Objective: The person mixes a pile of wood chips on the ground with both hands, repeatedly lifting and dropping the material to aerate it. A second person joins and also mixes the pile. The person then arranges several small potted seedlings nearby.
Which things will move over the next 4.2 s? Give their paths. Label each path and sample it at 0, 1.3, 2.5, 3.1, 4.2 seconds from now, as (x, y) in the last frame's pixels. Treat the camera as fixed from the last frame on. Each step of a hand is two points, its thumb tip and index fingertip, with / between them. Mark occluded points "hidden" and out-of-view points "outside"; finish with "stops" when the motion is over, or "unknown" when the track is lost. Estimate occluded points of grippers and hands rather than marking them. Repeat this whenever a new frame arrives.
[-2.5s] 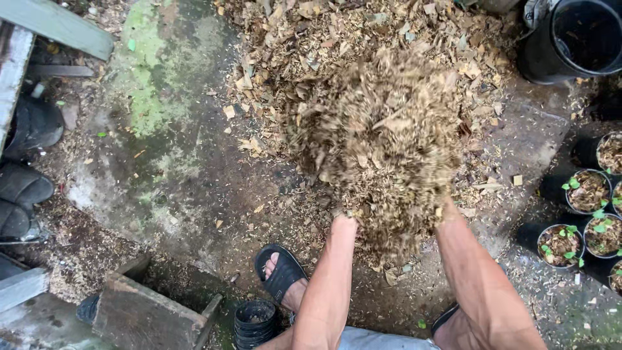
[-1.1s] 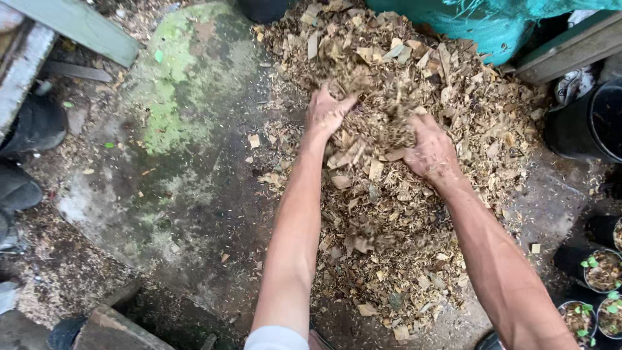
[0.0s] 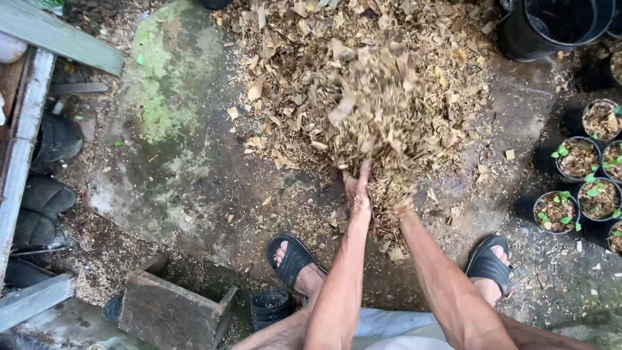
pile of wood chips and dry leaves: (364, 92) (373, 120) (378, 90) (384, 117) (374, 83)
left hand: (367, 163)/(340, 167) (387, 270)/(378, 273) (376, 221)/(353, 225) (344, 112)/(333, 105) (409, 206)/(404, 219)
right hand: (406, 176)/(396, 168) (405, 260)/(403, 259) (433, 169)/(439, 170) (448, 86)/(439, 88) (539, 95)/(541, 88)

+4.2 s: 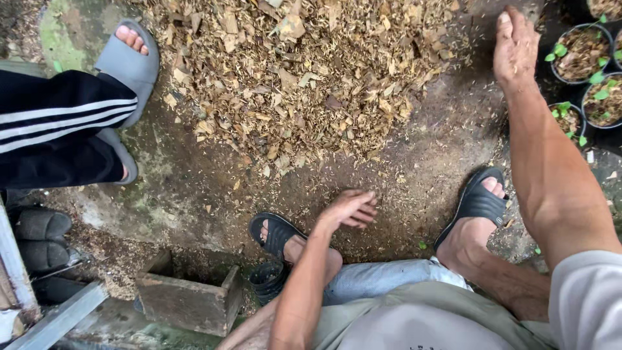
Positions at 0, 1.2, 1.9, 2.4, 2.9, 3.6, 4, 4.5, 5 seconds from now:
pile of wood chips and dry leaves: (301, 63) (301, 117) (325, 104) (321, 106) (322, 95) (311, 85) (314, 64) (317, 77) (321, 83)
small dark piece of debris: hidden hidden (321, 71) (321, 71) (321, 71) (321, 71) (332, 57) (299, 78) (271, 130)
left hand: (370, 190)/(372, 202) (204, 165)/(232, 189) (300, 207)/(299, 192) (250, 204)/(266, 180) (256, 162)/(265, 148) (247, 168)/(236, 152) (332, 92)/(325, 74) (306, 100)/(301, 99) (280, 186)/(263, 161)
right hand: (499, 22)/(505, 11) (283, 160)/(315, 110) (292, 148)/(286, 155) (311, 175)/(298, 179) (287, 210)/(276, 180) (363, 89)/(368, 68) (399, 96)/(396, 85) (349, 151)/(376, 122) (334, 164)/(341, 136)

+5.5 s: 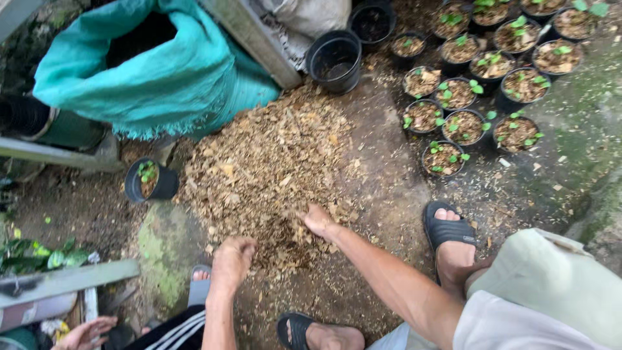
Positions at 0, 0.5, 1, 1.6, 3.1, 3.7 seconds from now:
pile of wood chips and dry leaves: (270, 175) (289, 162) (282, 180) (287, 202) (303, 190) (284, 190)
left hand: (252, 247)/(256, 242) (282, 58)/(278, 47) (305, 211)/(293, 198) (314, 226)/(310, 214) (259, 248)/(261, 255) (278, 221)/(290, 213)
right hand: (298, 213)/(302, 215) (313, 199)/(311, 205) (304, 198)/(297, 195) (310, 219)/(306, 218) (343, 178)/(350, 167) (308, 195)/(305, 202)

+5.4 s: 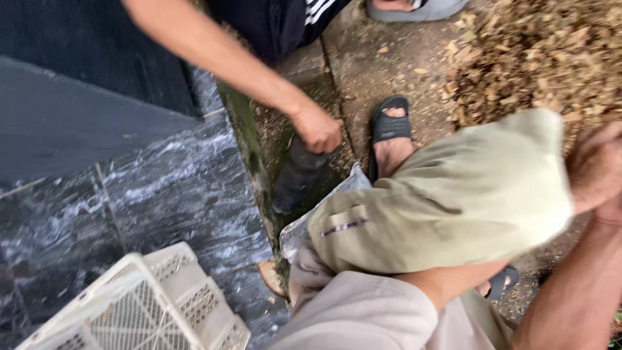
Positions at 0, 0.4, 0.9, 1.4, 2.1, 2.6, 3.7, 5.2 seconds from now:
pile of wood chips and dry leaves: (544, 63) (608, 79) outside outside outside outside (573, 128) (587, 110)
left hand: (615, 143)/(619, 125) (607, 118)/(610, 119) outside outside (611, 160)/outside (614, 133)/(612, 136) (552, 107)/(536, 83) (551, 105)/(525, 126)

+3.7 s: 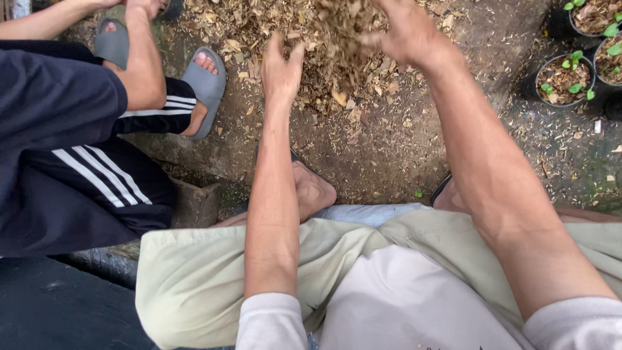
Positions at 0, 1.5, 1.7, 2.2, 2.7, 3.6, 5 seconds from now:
pile of wood chips and dry leaves: (330, 39) outside (336, 2) (349, 36) (353, 58) outside outside
left hand: (303, 43)/(278, 37) (313, 24)/(325, 48) (290, 12)/(300, 32) outside outside (380, 34)/(375, 8) (380, 14)/outside
right hand: (361, 46)/(364, 28) (363, 5)/outside outside outside outside outside outside

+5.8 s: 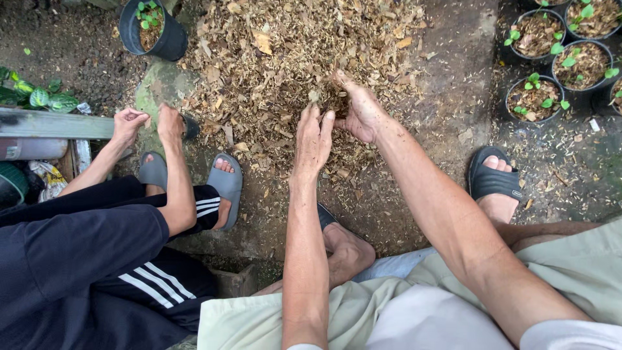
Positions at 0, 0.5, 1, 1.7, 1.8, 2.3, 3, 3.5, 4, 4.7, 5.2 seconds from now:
pile of wood chips and dry leaves: (301, 73) (312, 102) (305, 104) (304, 89) (307, 87) (307, 73) (303, 86) (308, 87) (303, 86) (304, 61) (308, 66)
left hand: (328, 116)/(325, 105) (300, 116)/(289, 104) (347, 179)/(332, 178) (330, 155)/(316, 148) (326, 153)/(317, 142) (315, 132)/(311, 131) (315, 128)/(303, 111) (311, 127)/(299, 113) (307, 127)/(305, 122) (316, 122)/(314, 119) (335, 136)/(332, 122)
right hand: (340, 79)/(325, 87) (335, 109)/(340, 81) (376, 168)/(370, 167) (343, 143)/(353, 142) (340, 138)/(347, 128) (316, 116)/(313, 116) (322, 123)/(325, 102) (312, 118)/(311, 107) (315, 131)/(313, 121) (326, 95)/(324, 101) (335, 99)/(330, 89)

